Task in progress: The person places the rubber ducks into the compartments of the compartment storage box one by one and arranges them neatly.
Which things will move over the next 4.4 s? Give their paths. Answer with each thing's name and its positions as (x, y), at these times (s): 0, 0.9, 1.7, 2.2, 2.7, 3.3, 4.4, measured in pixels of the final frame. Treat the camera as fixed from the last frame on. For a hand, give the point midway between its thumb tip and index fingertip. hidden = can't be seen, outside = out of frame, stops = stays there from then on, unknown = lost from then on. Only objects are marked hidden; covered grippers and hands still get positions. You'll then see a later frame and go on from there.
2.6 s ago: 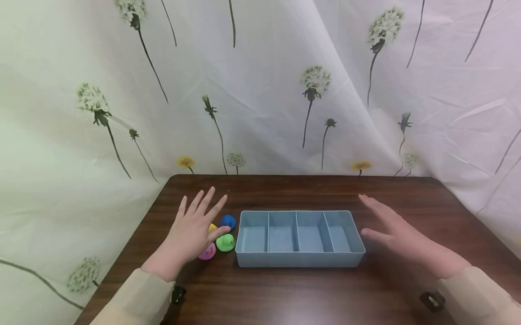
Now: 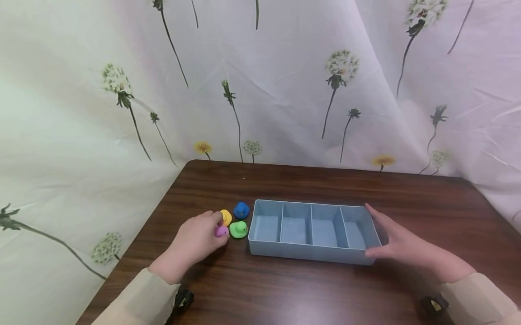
pink rubber duck: (221, 232) (239, 215) (267, 214) (270, 215) (271, 219) (272, 221) (273, 224)
left hand: (215, 230) (231, 217) (258, 215) (262, 216) (263, 219) (263, 222) (264, 226)

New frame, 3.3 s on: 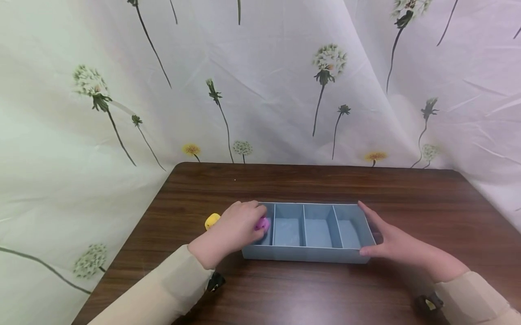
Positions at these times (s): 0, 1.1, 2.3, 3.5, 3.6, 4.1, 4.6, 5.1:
left hand: (253, 226) (255, 230) (254, 230) (220, 200) (215, 202) (204, 217) (204, 222) (205, 222)

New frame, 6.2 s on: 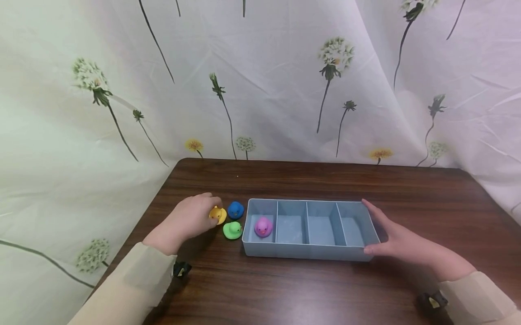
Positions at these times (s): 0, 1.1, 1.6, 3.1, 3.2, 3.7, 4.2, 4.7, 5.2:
yellow rubber duck: (217, 215) (222, 205) (229, 203) (273, 209) (276, 210) (286, 214) (290, 218) (292, 221) (294, 224)
left hand: (207, 215) (213, 203) (221, 202) (266, 209) (269, 210) (277, 213) (282, 217) (284, 220) (286, 223)

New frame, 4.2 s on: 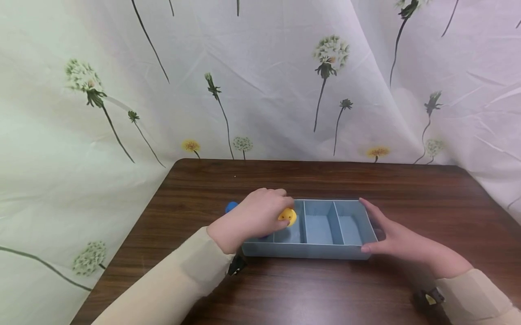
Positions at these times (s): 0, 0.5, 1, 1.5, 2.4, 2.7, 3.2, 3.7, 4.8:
yellow rubber duck: (287, 218) (289, 220) (291, 224) (293, 226) (293, 228) (293, 228) (293, 229) (293, 229) (289, 227)
left hand: (279, 217) (281, 220) (283, 223) (284, 226) (284, 228) (283, 228) (282, 228) (283, 228) (283, 218)

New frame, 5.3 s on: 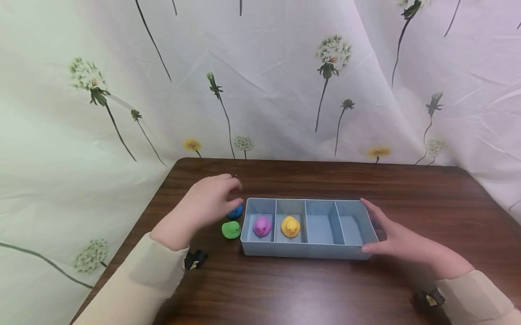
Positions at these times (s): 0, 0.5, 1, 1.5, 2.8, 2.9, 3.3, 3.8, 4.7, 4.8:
blue rubber duck: (234, 212) (234, 212) (236, 208) (236, 209) (232, 202) (232, 201) (234, 199) (238, 196) (249, 194) (251, 194)
left hand: (232, 198) (223, 215) (225, 209) (225, 210) (222, 203) (222, 202) (224, 199) (228, 197) (240, 196) (242, 195)

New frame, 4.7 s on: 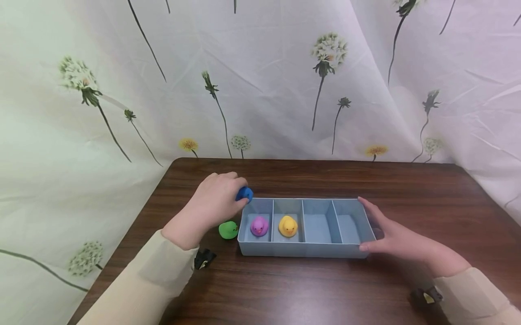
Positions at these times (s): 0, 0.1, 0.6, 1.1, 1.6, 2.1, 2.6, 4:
blue rubber duck: (245, 194) (247, 194) (261, 193) (272, 195) (284, 201) (291, 204) (303, 208) (323, 217)
left hand: (236, 196) (238, 196) (253, 194) (264, 198) (276, 203) (283, 204) (295, 209) (311, 219)

